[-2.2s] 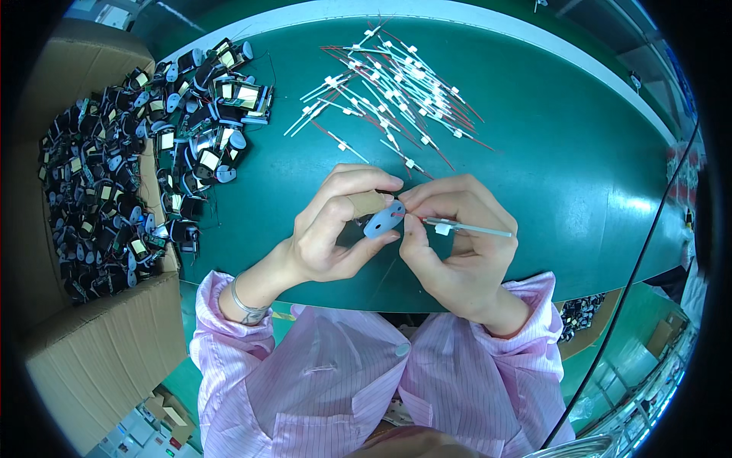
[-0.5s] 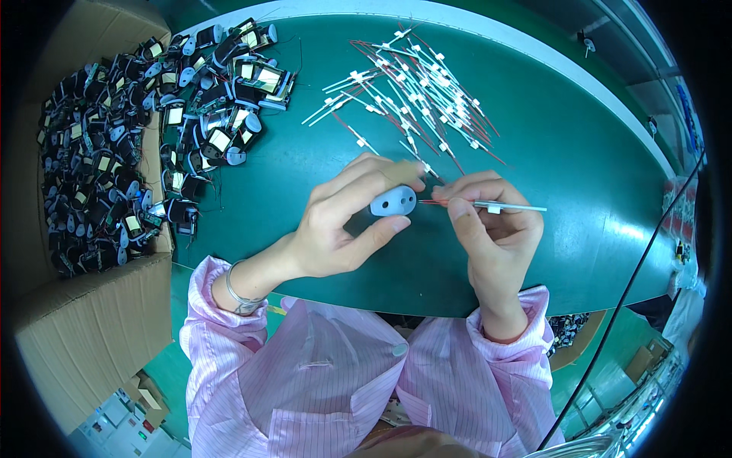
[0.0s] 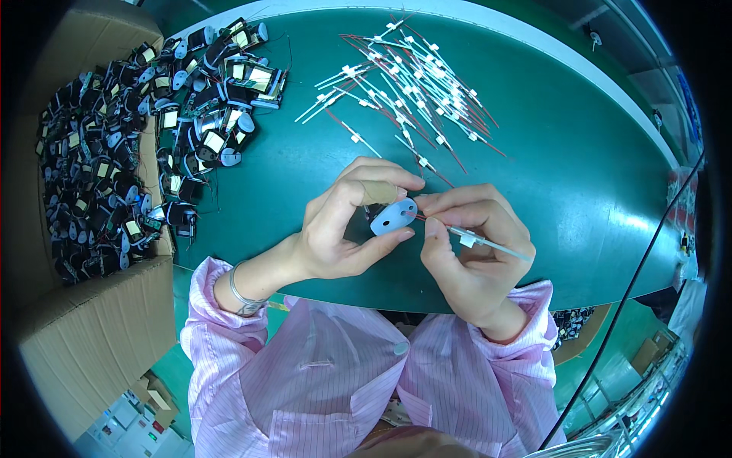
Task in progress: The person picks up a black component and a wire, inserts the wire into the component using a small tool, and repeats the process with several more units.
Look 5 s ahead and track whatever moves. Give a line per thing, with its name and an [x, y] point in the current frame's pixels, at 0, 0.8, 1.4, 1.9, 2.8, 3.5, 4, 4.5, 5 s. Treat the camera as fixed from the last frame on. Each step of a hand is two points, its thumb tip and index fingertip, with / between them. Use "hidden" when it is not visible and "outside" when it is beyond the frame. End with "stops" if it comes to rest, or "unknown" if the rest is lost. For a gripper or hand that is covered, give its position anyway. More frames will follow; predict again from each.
black component with grey cap: [391, 216] [391, 217] [393, 217] [388, 199] [392, 187] [385, 180] [405, 189] [431, 144] hidden
red wire with white sleeve: [468, 236] [459, 240] [453, 235] [446, 209] [426, 192] [429, 188] [429, 192] [453, 164] hidden
left hand: [410, 231]/[403, 195] [398, 224]/[402, 196] [408, 232]/[408, 202] [403, 215]/[404, 168] [396, 216]/[404, 171] [392, 203]/[399, 165] [407, 203]/[403, 177] [359, 147]/[342, 116] [256, 116]/[253, 97]
right hand: [425, 226]/[438, 220] [414, 228]/[430, 220] [420, 224]/[432, 219] [428, 210]/[426, 193] [442, 207]/[426, 193] [446, 201]/[439, 195] [432, 200]/[430, 197] [453, 158]/[450, 166] [437, 62]/[429, 53]

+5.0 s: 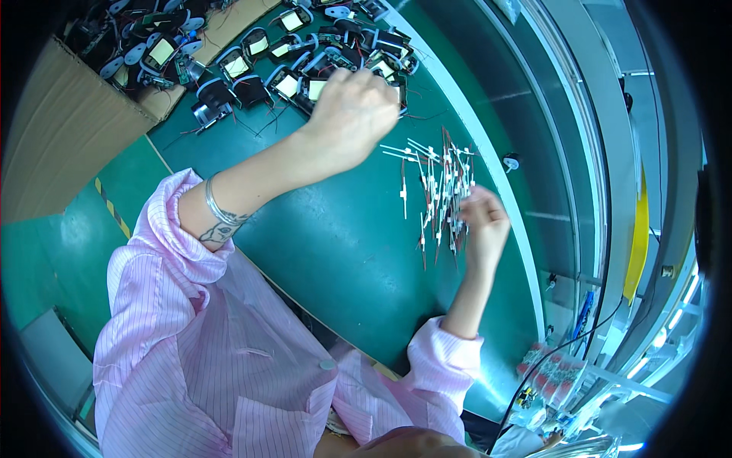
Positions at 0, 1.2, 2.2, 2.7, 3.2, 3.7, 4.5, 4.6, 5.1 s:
black component with grey cap: hidden [402, 225] [404, 231] [419, 246] [417, 247] [415, 248] [413, 248] [413, 248] [414, 239]
red wire with white sleeve: hidden [432, 262] [451, 268] [468, 280] [458, 287] [456, 287] [448, 279] [447, 278] [433, 253]
left hand: [366, 113]/[379, 101] [414, 252]/[408, 245] [416, 252]/[420, 247] [417, 266]/[445, 238] [414, 264]/[447, 234] [412, 263]/[445, 235] [406, 262]/[446, 235] [406, 261]/[446, 234] [409, 248]/[441, 226]
right hand: [474, 196]/[472, 186] [429, 264]/[434, 255] [431, 261]/[437, 254] [445, 266]/[451, 264] [430, 270]/[442, 271] [429, 269]/[440, 269] [422, 264]/[437, 267] [424, 263]/[436, 266] [430, 257]/[437, 249]

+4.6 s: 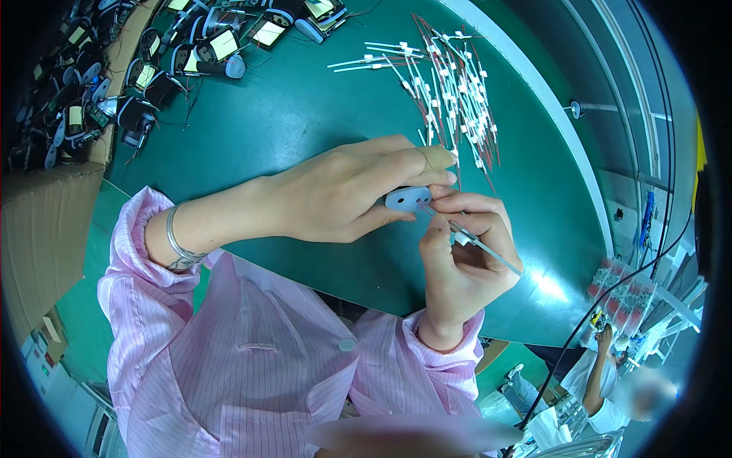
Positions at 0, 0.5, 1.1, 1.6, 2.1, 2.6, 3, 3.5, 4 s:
black component with grey cap: [407, 199] [407, 186] [393, 177] [394, 182] [398, 177] [510, 51] hidden hidden hidden
red wire with white sleeve: [464, 235] [439, 201] [426, 192] [430, 196] [415, 181] [527, 71] hidden hidden hidden
black component with grey cap: hidden hidden hidden hidden hidden hidden hidden [317, 124] [392, 98]
red wire with white sleeve: hidden hidden hidden hidden hidden hidden hidden [359, 77] [470, 191]
left hand: [406, 216]/[449, 171] [405, 198]/[439, 160] [392, 207]/[408, 161] [395, 207]/[416, 178] [395, 193]/[410, 166] [331, 35]/[304, 12] [330, 28]/outside [331, 5]/[337, 0] [381, 152]/[399, 103]
right hand: [429, 216]/[444, 220] [434, 207]/[443, 193] [433, 203]/[434, 193] [432, 201]/[438, 193] [421, 190]/[424, 185] [532, 66]/[518, 71] [383, 61]/[373, 52] [387, 92]/[382, 83] [467, 190]/[472, 180]

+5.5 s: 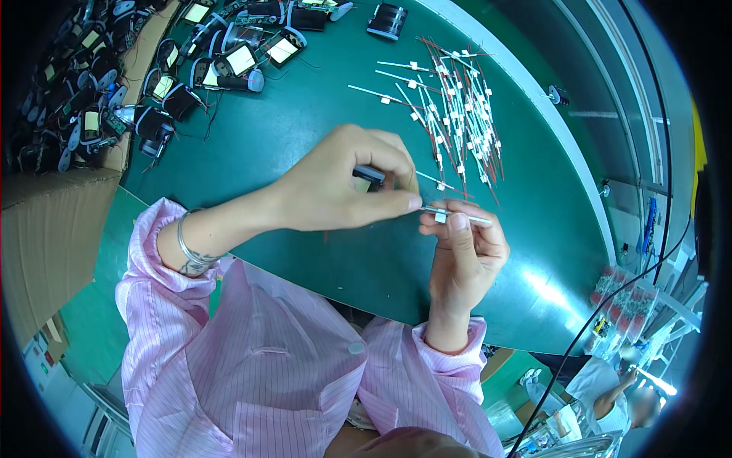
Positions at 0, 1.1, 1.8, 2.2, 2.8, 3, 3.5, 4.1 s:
black component with grey cap: [369, 177] [373, 184] [374, 189] [387, 189] [417, 191] [416, 208] [414, 213] [405, 211]
red wire with white sleeve: [444, 214] [449, 215] [447, 224] [476, 219] [488, 237] [485, 240] [483, 249] [465, 253]
left hand: [411, 198]/[405, 204] [408, 210]/[413, 208] [401, 212]/[407, 211] [410, 203]/[426, 161] [412, 212]/[437, 181] [418, 224]/[439, 193] [415, 228]/[434, 199] [408, 223]/[433, 192]
right hand: [461, 217]/[453, 204] [432, 220]/[442, 196] [415, 219]/[423, 206] [457, 217]/[450, 206] [438, 244]/[442, 237] [454, 228]/[461, 223] [450, 233]/[460, 231] [434, 235]/[455, 230]

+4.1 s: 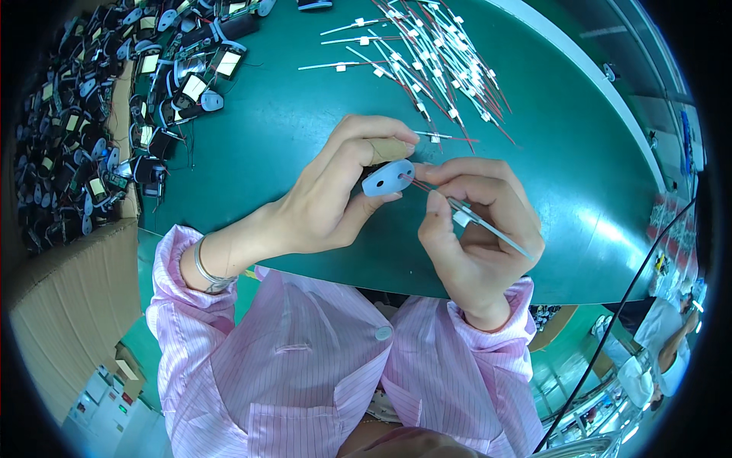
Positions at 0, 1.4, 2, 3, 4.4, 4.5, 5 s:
black component with grey cap: [387, 179] [392, 182] [393, 179] [390, 161] outside stops
red wire with white sleeve: [465, 213] [478, 227] [425, 190] [410, 166] [562, 9] stops
black component with grey cap: [315, 3] [315, 3] [315, 3] [315, 3] [313, 79] [355, 137] [350, 169]
red wire with white sleeve: [438, 137] [438, 137] [438, 137] [438, 137] [469, 174] [455, 185] [448, 156]
left hand: [398, 190]/[409, 150] [392, 181]/[413, 156] [394, 194]/[421, 141] [386, 176]/[403, 144] [319, 58]/[355, 37] [361, 111]/[389, 110] [386, 180]/[387, 182]
right hand: [425, 198]/[444, 188] [424, 197]/[442, 187] [427, 185]/[427, 170] [434, 176]/[432, 166] [456, 150]/[463, 150] [471, 163]/[474, 153] [414, 180]/[417, 145]

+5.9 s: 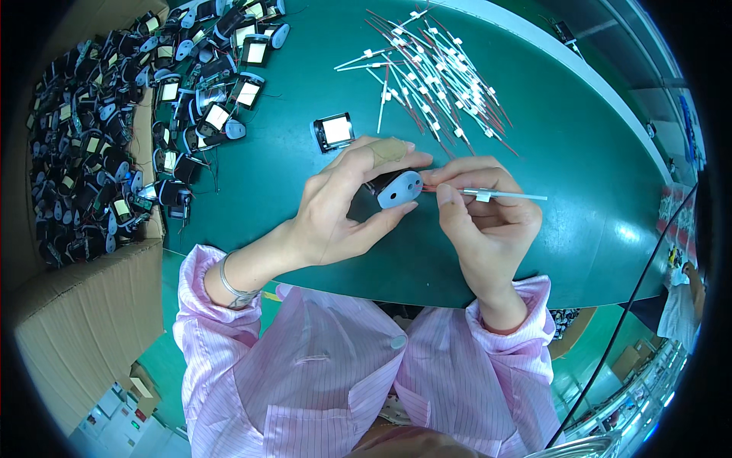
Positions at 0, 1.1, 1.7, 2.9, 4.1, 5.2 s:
black component with grey cap: [396, 189] [399, 188] [403, 187] [387, 173] outside outside
red wire with white sleeve: [483, 195] [485, 199] [456, 209] [400, 176] [501, 6] [501, 6]
black component with grey cap: [334, 132] [334, 132] [334, 132] [334, 132] [339, 122] [381, 202]
red wire with white sleeve: [384, 97] [384, 97] [384, 97] [384, 97] [384, 97] [457, 196]
left hand: [404, 202]/[405, 143] [404, 203]/[392, 148] [407, 197]/[408, 146] [395, 195]/[411, 156] [332, 115]/[306, 128] [373, 179]/[378, 187]
right hand: [436, 194]/[445, 180] [423, 200]/[438, 188] [412, 197]/[429, 189] [443, 183]/[445, 179] [528, 13]/[520, 18] [492, 184]/[470, 173]

